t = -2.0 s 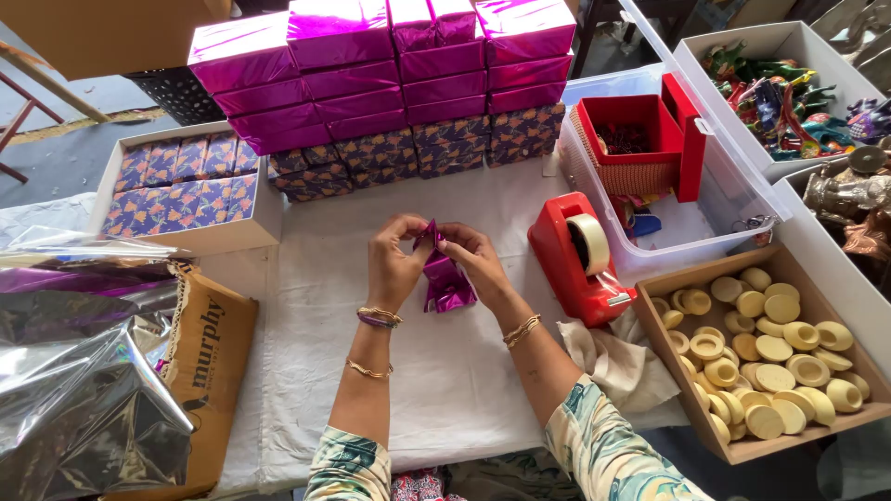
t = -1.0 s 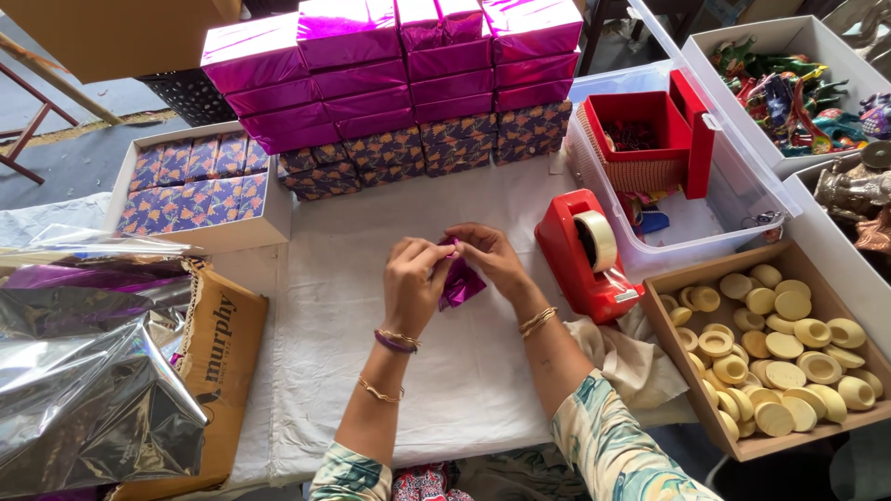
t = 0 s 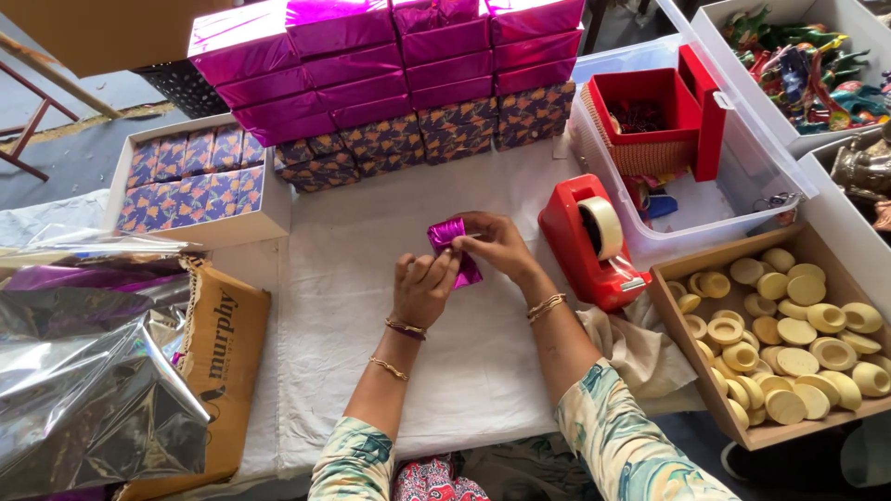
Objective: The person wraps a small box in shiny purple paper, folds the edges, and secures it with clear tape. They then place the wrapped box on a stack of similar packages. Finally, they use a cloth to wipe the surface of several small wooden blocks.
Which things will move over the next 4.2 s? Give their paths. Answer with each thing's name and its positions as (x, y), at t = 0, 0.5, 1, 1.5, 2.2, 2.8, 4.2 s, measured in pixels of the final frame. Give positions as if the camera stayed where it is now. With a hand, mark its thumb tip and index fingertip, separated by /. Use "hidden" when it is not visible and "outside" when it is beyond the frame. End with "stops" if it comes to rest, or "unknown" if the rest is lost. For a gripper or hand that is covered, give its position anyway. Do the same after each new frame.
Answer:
small box in shiny purple paper: (454, 250) (448, 258) (442, 252) (439, 252) (436, 248) (441, 231) (452, 230)
piece of clear tape: hidden hidden hidden (621, 256) (627, 277) (442, 245) (445, 235)
left hand: (454, 266)/(456, 251) (455, 251)/(441, 219) (446, 244)/(433, 220) (444, 244)/(428, 219) (437, 234)/(420, 216) (422, 225)/(411, 216) (432, 229)/(417, 224)
right hand: (457, 242)/(451, 222) (452, 252)/(444, 221) (513, 238)/(517, 226) (632, 273)/(636, 268) (635, 291)/(665, 274) (452, 251)/(448, 243) (442, 232)/(454, 239)

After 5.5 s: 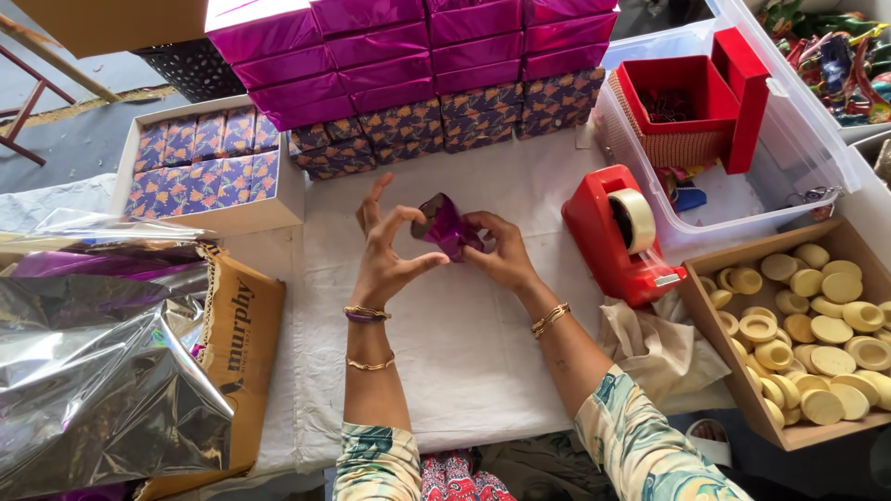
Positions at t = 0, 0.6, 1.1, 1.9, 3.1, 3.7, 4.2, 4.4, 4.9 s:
small box in shiny purple paper: (450, 231) (450, 229) (456, 229) (460, 232) (470, 229) (464, 238) (466, 238) (471, 241) (473, 228)
left hand: (451, 261)/(422, 226) (457, 232)/(427, 183) (452, 228)/(445, 194) (442, 218)/(415, 197) (430, 224)/(430, 205) (464, 225)/(430, 199) (430, 224)/(412, 193) (459, 229)/(450, 196) (473, 234)/(464, 202)
right hand: (461, 249)/(460, 221) (464, 249)/(455, 227) (462, 238)/(468, 223) (470, 235)/(470, 220) (476, 226)/(491, 210) (473, 230)/(467, 212) (469, 231)/(489, 184) (475, 230)/(492, 186) (477, 220)/(486, 197)

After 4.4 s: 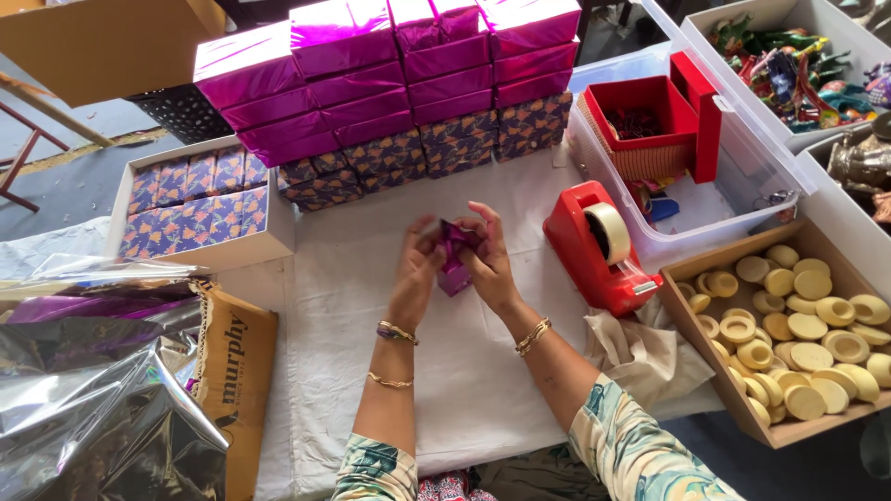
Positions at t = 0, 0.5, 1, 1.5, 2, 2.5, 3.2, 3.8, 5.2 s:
small box in shiny purple paper: (455, 257) (457, 245) (466, 258) (448, 251) (458, 251) (453, 245) (453, 246) (451, 253) (437, 262)
left hand: (442, 246)/(433, 215) (456, 251)/(446, 221) (461, 268)/(456, 222) (442, 252)/(431, 217) (449, 254)/(435, 235) (441, 241)/(419, 227) (436, 240)/(434, 214) (423, 251)/(429, 206) (442, 250)/(429, 224)
right hand: (459, 247)/(472, 204) (460, 237)/(467, 214) (463, 258)/(488, 182) (453, 259)/(492, 186) (457, 248)/(467, 209) (450, 249)/(468, 229) (450, 255)/(464, 213) (449, 246)/(457, 209) (434, 274)/(442, 248)

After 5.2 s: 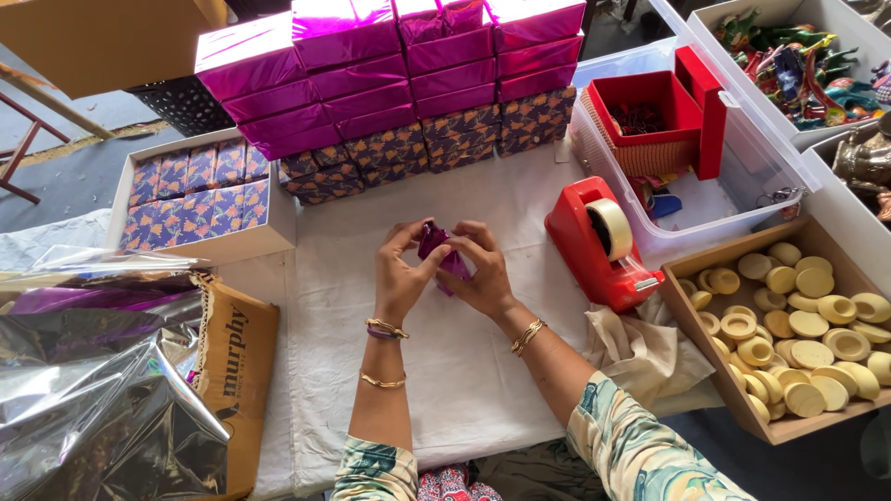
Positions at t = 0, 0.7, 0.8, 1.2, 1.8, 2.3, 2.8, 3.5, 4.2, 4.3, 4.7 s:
small box in shiny purple paper: (441, 257) (451, 253) (449, 252) (445, 250) (447, 252) (432, 248) (423, 254) (424, 256) (455, 258) stops
left hand: (446, 246)/(433, 220) (452, 266)/(456, 261) (442, 263)/(449, 256) (437, 247)/(438, 241) (438, 248)/(438, 240) (421, 244)/(404, 208) (417, 239)/(404, 218) (424, 237)/(401, 211) (451, 238)/(441, 240) (450, 238)/(442, 234) (451, 248)/(433, 214)
right hand: (437, 270)/(446, 244) (443, 262)/(446, 227) (444, 262)/(445, 225) (446, 252)/(446, 213) (453, 249)/(445, 217) (439, 265)/(450, 233) (435, 271)/(429, 243) (439, 279)/(431, 243) (456, 247)/(447, 231) (456, 248)/(447, 230) (458, 245)/(453, 221)

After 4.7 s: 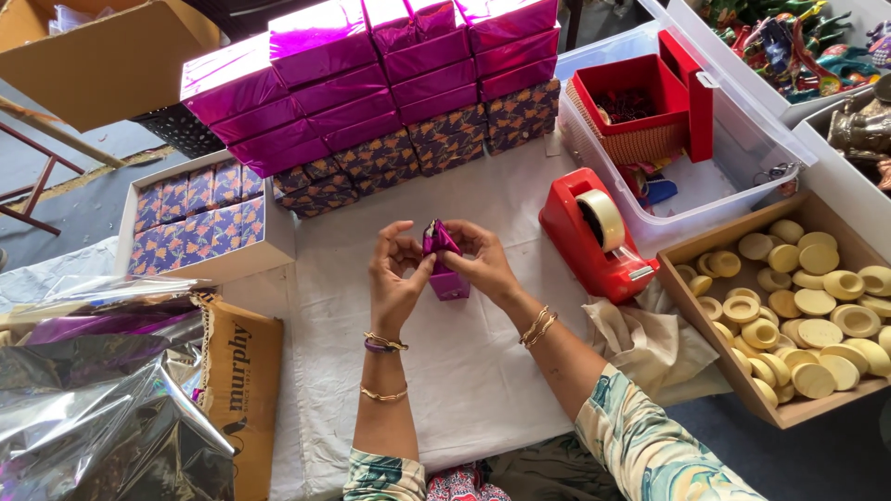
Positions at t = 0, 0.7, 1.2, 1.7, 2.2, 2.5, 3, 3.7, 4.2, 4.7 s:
small box in shiny purple paper: (445, 262) (444, 269) (441, 277) (438, 272) (434, 259) (437, 255) (433, 248) (429, 252) (422, 256) (421, 257)
left hand: (433, 256)/(413, 223) (443, 266)/(436, 229) (438, 262)/(435, 237) (445, 284)/(436, 232) (434, 255)/(428, 242) (442, 252)/(423, 230) (437, 252)/(409, 235) (421, 248)/(404, 223) (417, 251)/(397, 224) (385, 247)/(382, 217)
right hand: (443, 252)/(437, 229) (443, 254)/(440, 223) (430, 269)/(426, 251) (451, 261)/(442, 252) (444, 260)/(433, 250) (442, 258)/(450, 229) (439, 259)/(439, 233) (434, 264)/(446, 233) (431, 273)/(431, 246) (434, 275)/(430, 252)

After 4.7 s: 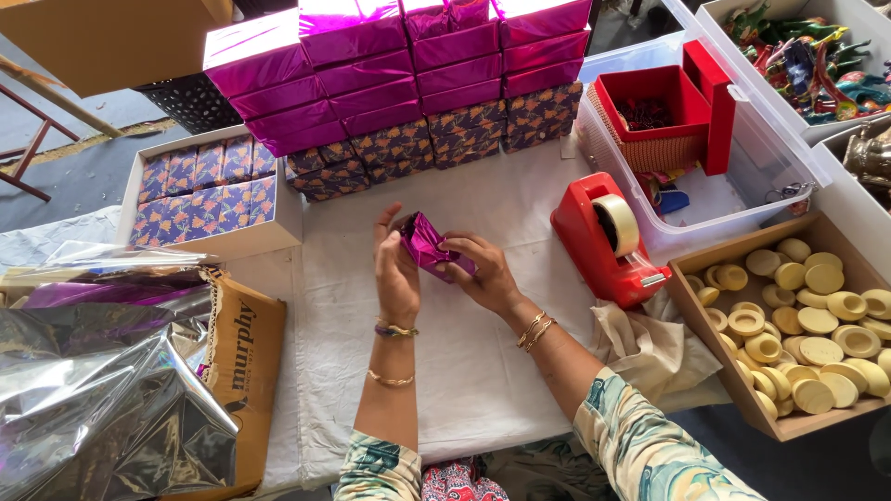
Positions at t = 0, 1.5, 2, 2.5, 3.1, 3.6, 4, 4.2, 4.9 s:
small box in shiny purple paper: (433, 248) (435, 239) (439, 242) (441, 243) (450, 247) (461, 249) (462, 256) (463, 259) (459, 248)
left hand: (398, 235)/(397, 204) (445, 237)/(387, 200) (432, 239)/(385, 201) (430, 233)/(427, 228) (436, 235)/(430, 229) (454, 239)/(430, 205) (460, 244)/(456, 228) (464, 249)/(449, 228) (462, 254)/(457, 222)
right hand: (445, 267)/(443, 243) (447, 255)/(467, 229) (449, 258)/(442, 234) (450, 258)/(441, 232) (458, 253)/(447, 228) (475, 230)/(455, 229) (460, 248)/(470, 193) (466, 256)/(456, 222) (472, 240)/(464, 231)

